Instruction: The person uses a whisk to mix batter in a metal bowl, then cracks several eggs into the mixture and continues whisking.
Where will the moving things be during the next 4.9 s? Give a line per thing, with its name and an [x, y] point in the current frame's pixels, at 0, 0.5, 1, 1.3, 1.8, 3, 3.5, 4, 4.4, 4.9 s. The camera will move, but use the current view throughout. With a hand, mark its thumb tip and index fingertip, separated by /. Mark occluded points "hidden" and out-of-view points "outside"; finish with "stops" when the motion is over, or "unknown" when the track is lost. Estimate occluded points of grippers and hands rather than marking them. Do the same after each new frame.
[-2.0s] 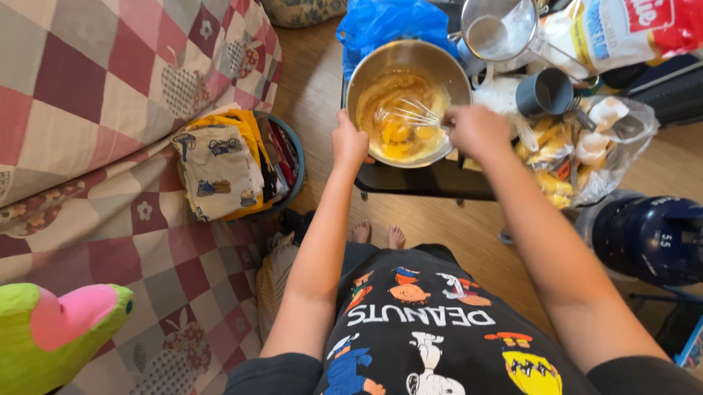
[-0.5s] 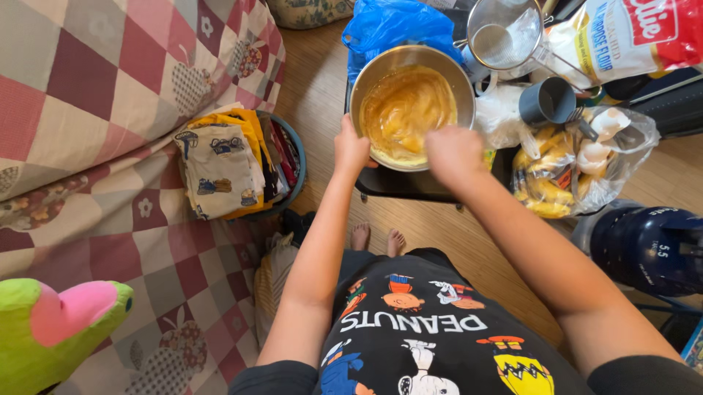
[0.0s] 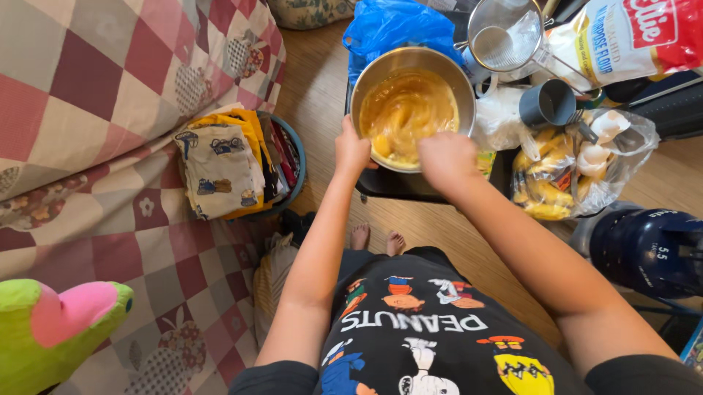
wire whisk: [424, 133] [422, 133] [414, 122] [425, 121] [443, 123] [431, 134] [433, 135] [428, 140] [432, 110] [441, 120]
right hand: [439, 147]/[441, 148] [438, 152]/[440, 152] [431, 139]/[428, 140] [438, 129]/[434, 130] [467, 128]/[466, 130] [444, 137]/[433, 133] [441, 142]/[434, 136] [443, 144]/[430, 138] [454, 131]/[442, 125] [458, 138]/[454, 135]

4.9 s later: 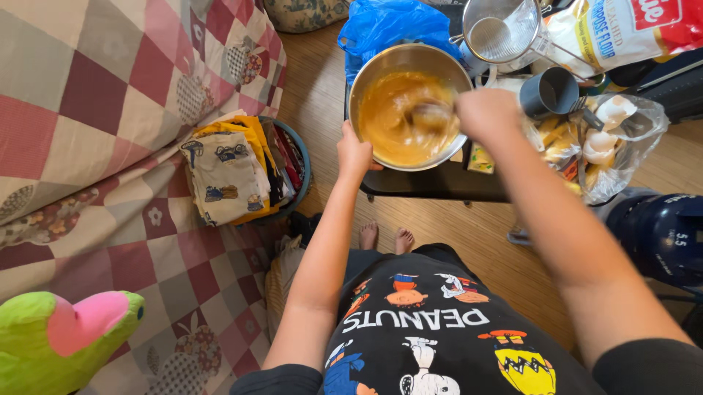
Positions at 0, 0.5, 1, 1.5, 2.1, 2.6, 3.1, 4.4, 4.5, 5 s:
wire whisk: [442, 114] [441, 115] [452, 73] [429, 122] [428, 134] [415, 142] [407, 127] [423, 143] [406, 120] [420, 114]
right hand: [460, 131]/[456, 128] [464, 132]/[446, 124] [483, 91]/[465, 79] [455, 139]/[439, 130] [438, 158]/[441, 152] [424, 163]/[426, 160] [419, 139]/[422, 135] [429, 163]/[432, 152] [422, 141]/[422, 132] [429, 130]/[430, 124]

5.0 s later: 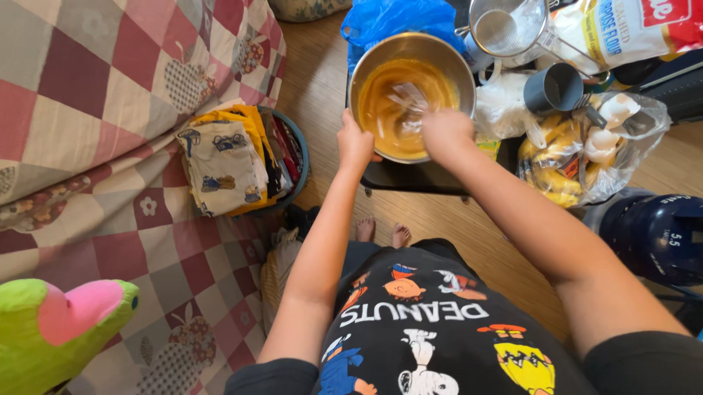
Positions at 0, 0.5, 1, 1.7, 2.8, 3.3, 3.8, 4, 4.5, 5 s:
wire whisk: [422, 109] [430, 111] [431, 110] [424, 107] [405, 114] [411, 104] [407, 101] [395, 112] [425, 132] [434, 137]
right hand: [430, 125]/[432, 119] [435, 131]/[436, 129] [434, 129]/[437, 132] [428, 132]/[429, 137] [414, 132]/[414, 129] [426, 126]/[414, 105] [417, 121]/[407, 103] [405, 133]/[398, 116] [445, 140]/[445, 141] [449, 146]/[440, 143]

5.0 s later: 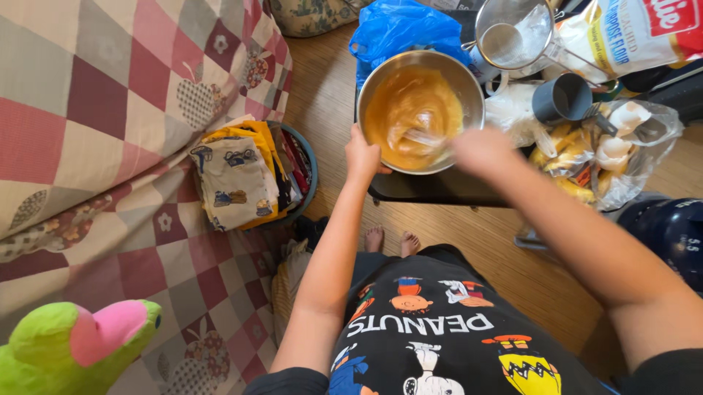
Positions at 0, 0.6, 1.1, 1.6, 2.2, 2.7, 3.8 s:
metal mixing bowl: [421, 112] [420, 110] [416, 110] [418, 107] [420, 123] [427, 123] [428, 125]
wire whisk: [439, 143] [446, 107] [444, 120] [435, 102] [454, 111] [473, 84] [457, 78]
left hand: [375, 143]/[364, 122] [374, 146]/[363, 123] [372, 146]/[361, 123] [383, 155]/[367, 135] [380, 163]/[375, 139] [378, 165]/[374, 136] [381, 170]/[378, 145]
right hand: [455, 151]/[445, 148] [448, 108]/[461, 120] [467, 128]/[447, 122] [432, 89]/[436, 100] [489, 42]/[481, 75] [519, 1]/[507, 47] outside/[510, 31]

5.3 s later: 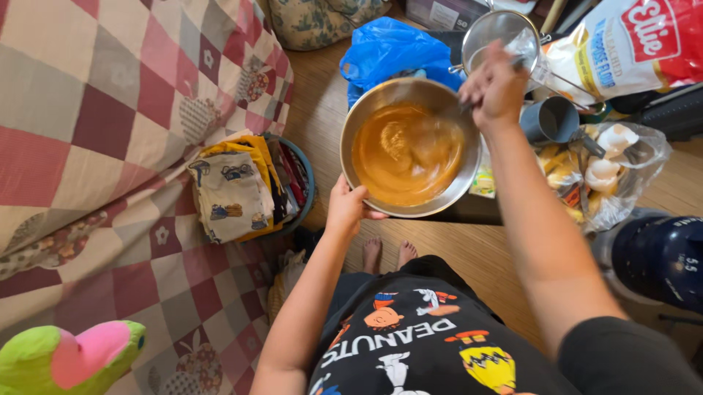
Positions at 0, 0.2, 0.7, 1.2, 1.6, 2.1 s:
metal mixing bowl: [411, 147] [411, 149] [439, 152] [452, 151] [442, 146] [431, 146]
wire whisk: [456, 112] [460, 116] [489, 122] [476, 138] [494, 114] [457, 109]
left hand: [368, 187]/[365, 165] [367, 189]/[366, 167] [387, 182]/[391, 160] [394, 177]/[399, 160] [391, 175]/[394, 153] [380, 181]/[381, 159]
right hand: [498, 40]/[494, 80] [480, 64]/[476, 77] [552, 69]/[535, 96] [561, 88]/[552, 92] [566, 57]/[550, 92] [514, 56]/[502, 76]

